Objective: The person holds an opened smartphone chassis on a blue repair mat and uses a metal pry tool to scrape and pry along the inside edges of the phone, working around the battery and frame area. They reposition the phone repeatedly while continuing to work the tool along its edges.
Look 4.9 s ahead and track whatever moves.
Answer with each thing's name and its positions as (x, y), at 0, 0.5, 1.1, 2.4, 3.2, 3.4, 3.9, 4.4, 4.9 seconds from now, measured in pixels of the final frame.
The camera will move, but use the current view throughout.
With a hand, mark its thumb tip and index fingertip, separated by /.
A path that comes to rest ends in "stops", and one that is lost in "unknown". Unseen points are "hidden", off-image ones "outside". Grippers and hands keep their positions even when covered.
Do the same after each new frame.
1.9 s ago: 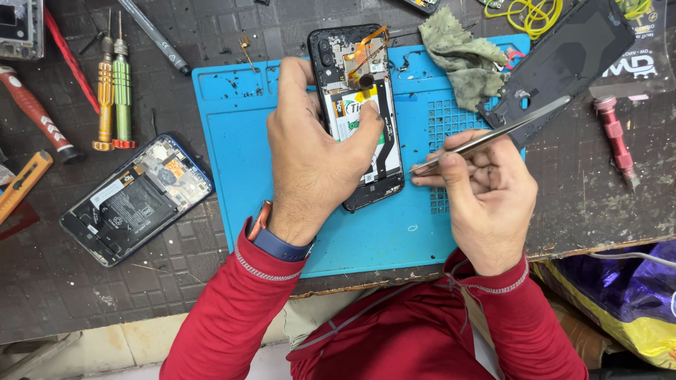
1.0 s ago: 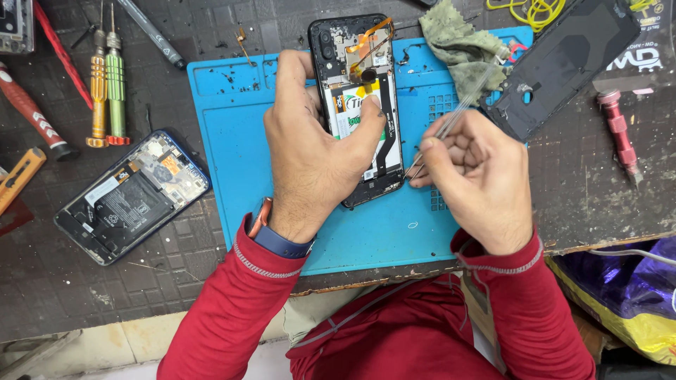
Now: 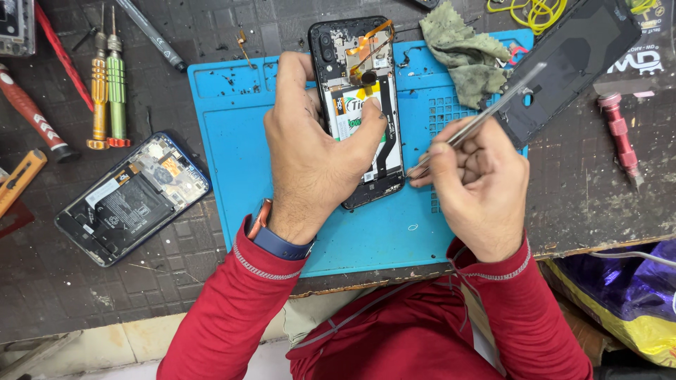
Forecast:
opened black smartphone with white and green battery: (357, 112) (336, 102) (342, 102) (427, 108) (401, 154) (376, 137) (362, 135) (362, 138) (348, 132)
metal tweezers pry tool: (477, 119) (414, 153) (427, 128) (504, 105) (463, 170) (516, 153) (484, 176) (447, 167) (522, 177)
left hand: (373, 97)/(334, 76) (355, 88)/(310, 76) (362, 90)/(314, 79) (298, 92)/(272, 73) (412, 148)/(440, 102) (394, 136)/(418, 90) (368, 127)/(398, 93) (390, 152)/(396, 100) (341, 128)/(378, 87)
right hand: (438, 144)/(441, 142) (402, 158)/(411, 148) (416, 149)/(431, 145) (464, 131)/(444, 124) (479, 182)/(436, 165) (497, 179)/(480, 176) (444, 197)/(455, 182) (426, 182)/(439, 178) (499, 195)/(484, 187)

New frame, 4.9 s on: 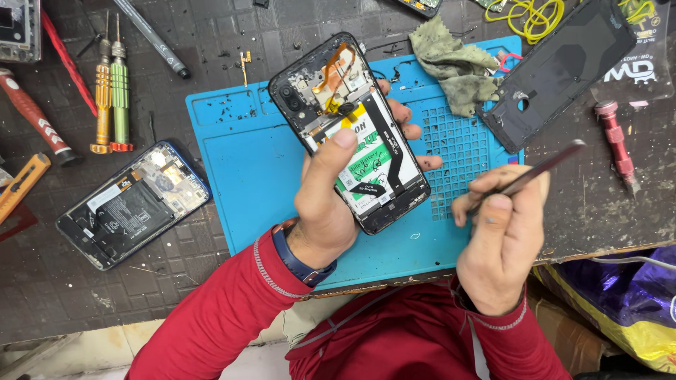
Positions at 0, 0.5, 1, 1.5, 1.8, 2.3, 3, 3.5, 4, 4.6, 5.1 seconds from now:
opened black smartphone with white and green battery: (351, 135) (340, 134) (350, 133) (397, 182) (377, 184) (379, 188) (375, 190) (377, 187) (375, 190) (372, 190) (377, 201)
metal tweezers pry tool: (523, 180) (490, 193) (509, 189) (546, 199) (547, 179) (536, 155) (521, 143) (520, 145) (516, 143) (548, 145) (568, 142)
left hand: (344, 131)/(381, 91) (342, 129)/(375, 86) (355, 126)/(394, 88) (405, 146)/(442, 159) (409, 155)/(395, 154) (413, 182)/(387, 139) (412, 182)/(392, 136) (410, 182)/(393, 136) (409, 185)/(390, 143) (417, 183)/(385, 143) (397, 198)/(394, 152)
right hand: (500, 198)/(485, 190) (460, 200)/(471, 184) (482, 191)/(495, 178) (514, 199)/(534, 180) (505, 180)/(520, 165) (490, 158)/(509, 146) (481, 149)/(495, 140) (483, 147)/(494, 140) (478, 146)/(491, 140) (511, 145)/(527, 140) (538, 149)/(537, 139)

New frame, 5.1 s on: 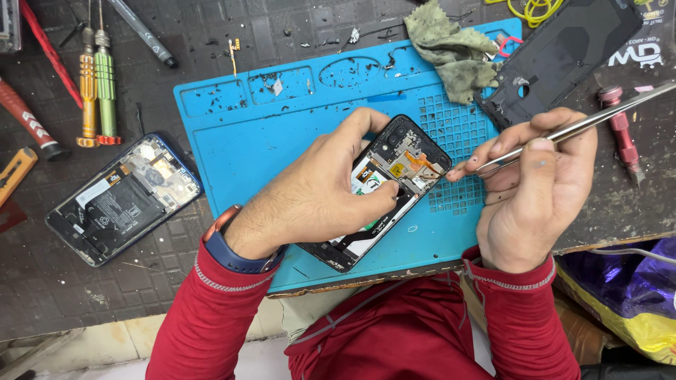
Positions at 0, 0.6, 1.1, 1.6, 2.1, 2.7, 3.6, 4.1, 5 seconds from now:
opened black smartphone with white and green battery: (374, 193) (370, 192) (378, 187) (382, 116) (454, 197) (354, 134) (352, 134) stops
metal tweezers pry tool: (570, 130) (559, 155) (575, 161) (522, 179) (607, 69) (526, 139) (481, 133) (466, 129) (502, 146)
left hand: (394, 190)/(391, 143) (405, 160)/(393, 156) (404, 134)/(409, 139) (344, 104)/(363, 55) (414, 179)/(448, 168) (371, 122)/(362, 89) (367, 119)/(357, 92) (368, 117)/(357, 89) (365, 111)/(354, 84)
right hand: (539, 138)/(538, 127) (504, 148)/(527, 147) (537, 155)/(561, 150) (449, 207)/(489, 191) (521, 110)/(550, 110) (468, 160)/(476, 144) (429, 150)/(444, 139) (420, 159)/(431, 150) (453, 163)/(458, 156)

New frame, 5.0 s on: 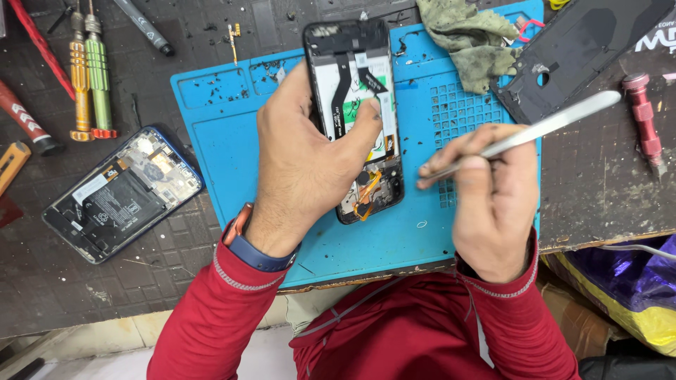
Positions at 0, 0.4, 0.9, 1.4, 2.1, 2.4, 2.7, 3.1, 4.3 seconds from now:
opened black smartphone with white and green battery: (356, 122) (347, 108) (361, 117) (356, 115) (352, 109) (352, 108) (350, 107) (352, 107) (356, 106)
metal tweezers pry tool: (518, 138) (442, 139) (413, 128) (409, 118) (459, 106) (474, 109) (437, 125) (436, 119) (430, 101)
left hand: (373, 102)/(361, 72) (369, 95)/(346, 65) (371, 110)/(348, 57) (369, 106)/(353, 69) (364, 90)/(345, 62) (366, 91)/(347, 61) (368, 90)/(346, 60) (372, 89)/(346, 58) (374, 85)/(354, 54)
right hand: (465, 156)/(470, 149) (412, 161)/(421, 150) (404, 152)/(426, 158) (398, 151)/(423, 151) (448, 141)/(438, 145) (451, 134)/(451, 146) (416, 153)/(426, 144) (419, 146)/(429, 143) (433, 125)/(440, 131)

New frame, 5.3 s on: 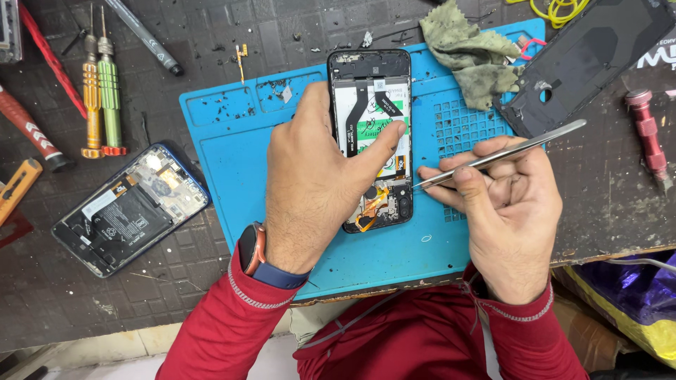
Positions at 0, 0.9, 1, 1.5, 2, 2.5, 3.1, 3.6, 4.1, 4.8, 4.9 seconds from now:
metal tweezers pry tool: (499, 155) (507, 159) (507, 160) (505, 165) (519, 169) (511, 172) stops
right hand: (464, 167)/(480, 149) (466, 167)/(485, 154) (468, 167)/(487, 154) (461, 172)/(483, 159) (472, 175)/(497, 163) stops

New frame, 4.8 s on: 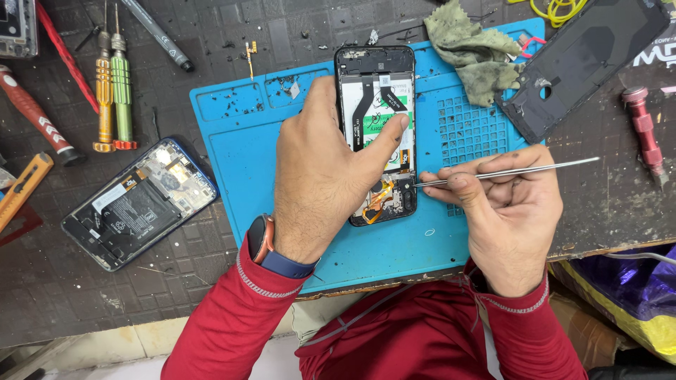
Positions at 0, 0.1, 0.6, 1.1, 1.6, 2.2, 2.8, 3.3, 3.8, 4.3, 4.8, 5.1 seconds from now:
opened black smartphone with white and green battery: (376, 135) (376, 135) (377, 134) (376, 137) (375, 141) (376, 140) (382, 169) (404, 175) (386, 173) (374, 193) stops
metal tweezers pry tool: (507, 172) (505, 170) (525, 162) (422, 181) (408, 167) (452, 137) (594, 72) (539, 106) (582, 87) (572, 60) (515, 82) (515, 82)
left hand: (404, 117)/(355, 105) (404, 117)/(355, 105) (400, 114)/(355, 100) (381, 115)/(355, 100) (376, 119)/(355, 104) (373, 118)/(354, 98) (370, 139)/(400, 85) (390, 162)/(438, 114) (402, 120)/(412, 83) (398, 133)/(403, 123) (401, 134)/(403, 126) (400, 132)/(405, 117)
right hand: (461, 170)/(493, 164) (462, 169)/(493, 165) (480, 169)/(483, 158) (423, 191)/(427, 178) (414, 188)/(421, 173) (472, 170)/(467, 165) (570, 94)/(558, 100) (486, 129)/(481, 91) (560, 84)/(527, 74) (506, 92)/(506, 71) (468, 114)/(471, 100) (466, 119)/(469, 105)

